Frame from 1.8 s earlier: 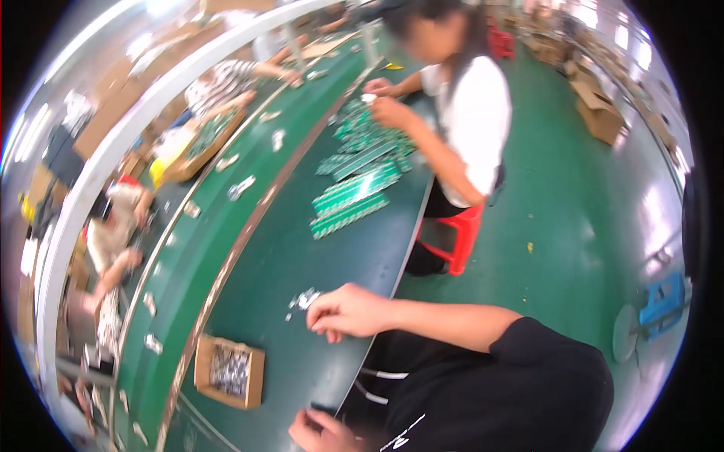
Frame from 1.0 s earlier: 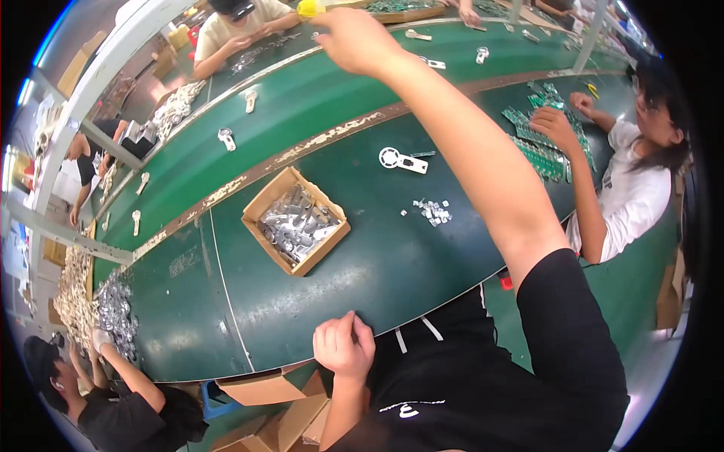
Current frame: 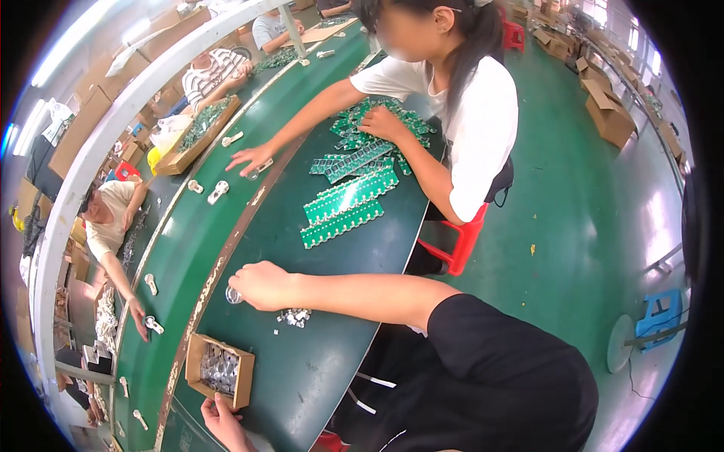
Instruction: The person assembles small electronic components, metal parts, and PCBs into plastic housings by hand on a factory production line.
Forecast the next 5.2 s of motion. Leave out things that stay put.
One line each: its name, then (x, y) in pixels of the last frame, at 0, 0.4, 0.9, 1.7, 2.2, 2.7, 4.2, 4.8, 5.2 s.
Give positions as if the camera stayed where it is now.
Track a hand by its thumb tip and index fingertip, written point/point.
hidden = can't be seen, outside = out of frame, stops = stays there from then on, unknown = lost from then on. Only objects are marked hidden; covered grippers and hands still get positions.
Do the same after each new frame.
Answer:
white plastic housing with wired green circuit board: (235, 294) (251, 280) (268, 337) (280, 373) stops
left hand: (214, 395)/(216, 395) (228, 390)/(208, 386) (299, 375)/(276, 366) (279, 388)/(269, 385) (239, 395)/(230, 393) (227, 302)/(220, 300) (213, 369)/(205, 367) (227, 372)/(220, 366) (228, 356)/(222, 352)
right hand: (247, 295)/(244, 288) (248, 298)/(233, 282) (261, 339)/(262, 352) (298, 318)/(300, 310) (286, 321)/(283, 319) (291, 339)/(287, 337) (318, 338)/(309, 334) (321, 336)/(312, 334) (324, 336)/(315, 334)

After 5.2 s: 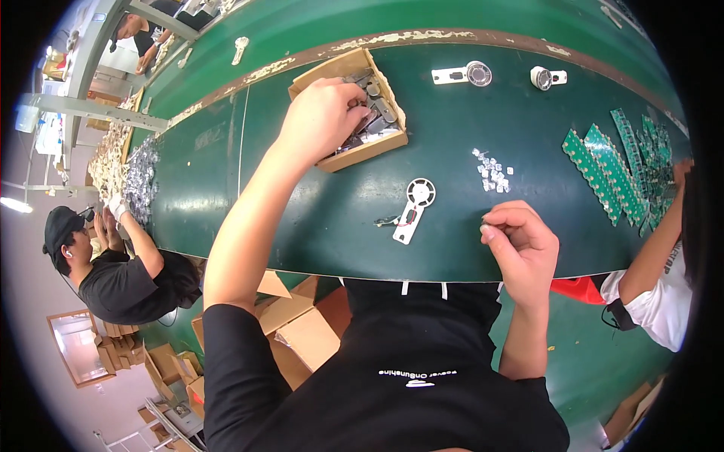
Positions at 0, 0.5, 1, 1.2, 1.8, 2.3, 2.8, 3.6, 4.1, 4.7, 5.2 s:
white plastic housing with wired green circuit board: (415, 208) (415, 208) (415, 208) (415, 208) (415, 208) (415, 208) (411, 212) (405, 208) (434, 208) (417, 181) (417, 181)
oblong silver metal plate: hidden hidden (403, 189) (416, 201) (423, 223) (359, 226) (354, 199) (402, 205) (387, 188) (374, 168) (392, 181)
tiny silver button piece: (483, 226) (483, 224) (428, 215) (424, 214) hidden hidden hidden hidden hidden (388, 189) (410, 191)
left hand: (362, 112)/(360, 102) (346, 117)/(351, 109) (389, 198)/(398, 187) (412, 215)/(413, 201) (417, 242)/(420, 210) (357, 226)/(355, 204) (350, 196)/(352, 185) (392, 193)/(411, 184) (380, 186)/(391, 178) (366, 169)/(375, 159) (384, 183)/(390, 163)
right hand: (487, 230)/(488, 220) (486, 229)/(488, 216) (436, 220)/(436, 205) (431, 220)/(433, 207) (429, 226)/(434, 207) (450, 213)/(442, 179) (438, 211)/(418, 187) (438, 204)/(400, 183) (464, 205)/(433, 177) (397, 194)/(403, 186) (419, 191)/(417, 185)

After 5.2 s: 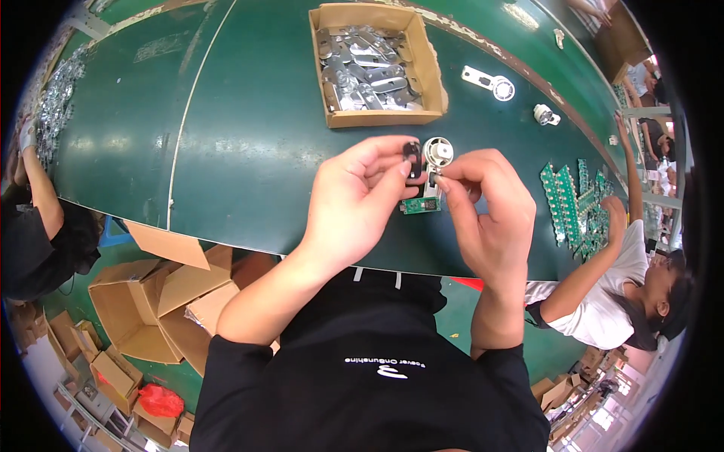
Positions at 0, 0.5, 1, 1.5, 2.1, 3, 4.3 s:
white plastic housing with round head: (489, 82) (489, 82) (481, 81) (512, 140) (452, 170) (485, 146) (583, 36)
white plastic housing with round head: (546, 115) (546, 115) (546, 115) (546, 115) (546, 115) (546, 115) (495, 161)
oblong silver metal plate: (412, 159) (425, 195) (369, 198) (411, 179) (435, 192) hidden hidden
left hand: (405, 160)/(411, 139) (417, 212)/(427, 195) (369, 177)/(374, 178) (392, 145)/(419, 163) (438, 184)/(448, 183) (417, 155)/(420, 166) (380, 73)/(382, 58)
right hand: (444, 180)/(452, 175) (435, 199)/(447, 173) (486, 68)/(504, 94) (514, 136)/(505, 81) (451, 169)/(434, 118) (445, 144)/(450, 97) (482, 160)/(488, 152)

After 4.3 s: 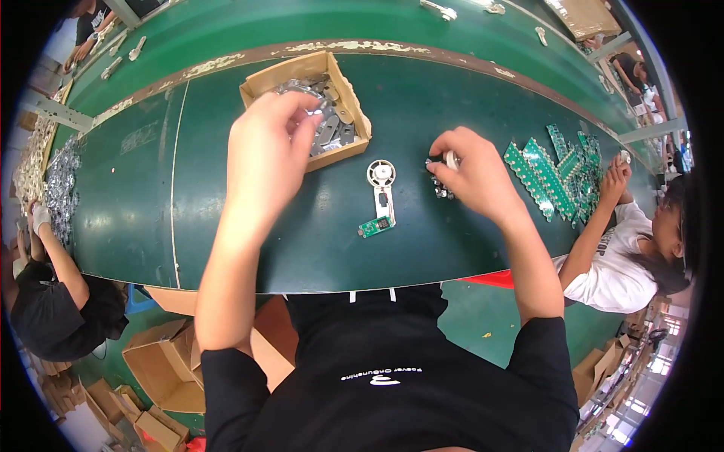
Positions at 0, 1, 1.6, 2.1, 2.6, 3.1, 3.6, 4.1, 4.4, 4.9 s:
white plastic housing with round head: (450, 162) (438, 186) (437, 197) (434, 206) (449, 219) (459, 221) (432, 230) (432, 229) (432, 251) (440, 221)
oblong silver metal plate: (313, 114) (381, 171) (399, 195) (402, 223) (400, 214) (405, 226) hidden hidden hidden hidden
left hand: (310, 121)/(308, 108) (376, 184)/(374, 164) (388, 209)/(396, 191) (405, 242)/(403, 224) (403, 227)/(398, 214) (407, 223)/(412, 210) (400, 214)/(430, 224) (398, 236)/(395, 220) (395, 229)/(392, 221) (376, 208)/(369, 189)
right hand: (436, 166)/(440, 156) (416, 193)/(406, 184) (410, 203)/(418, 197) (412, 225)/(415, 204) (417, 210)/(412, 200) (467, 156)/(435, 130) (423, 173)/(384, 147) (380, 176)/(350, 156) (372, 179)/(348, 156) (379, 196)/(385, 191)

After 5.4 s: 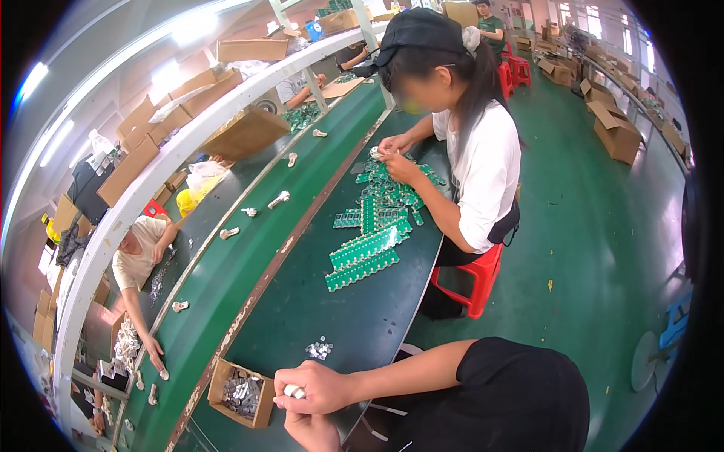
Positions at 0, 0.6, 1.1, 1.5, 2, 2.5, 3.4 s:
white plastic housing with round head: (294, 391) (296, 383) (304, 356) (225, 284) stops
left hand: (315, 396)/(303, 391) (318, 392)/(306, 385) (319, 379)/(316, 380) (201, 308)/(185, 307) (265, 418)/(251, 410) (389, 432)/(378, 425) (370, 449)/(375, 433)
right hand: (279, 403)/(285, 396) (280, 396)/(287, 389) (305, 354)/(301, 331) (348, 364)/(348, 356) (351, 355)/(351, 348) (358, 326)/(356, 318) (418, 380)/(426, 378)

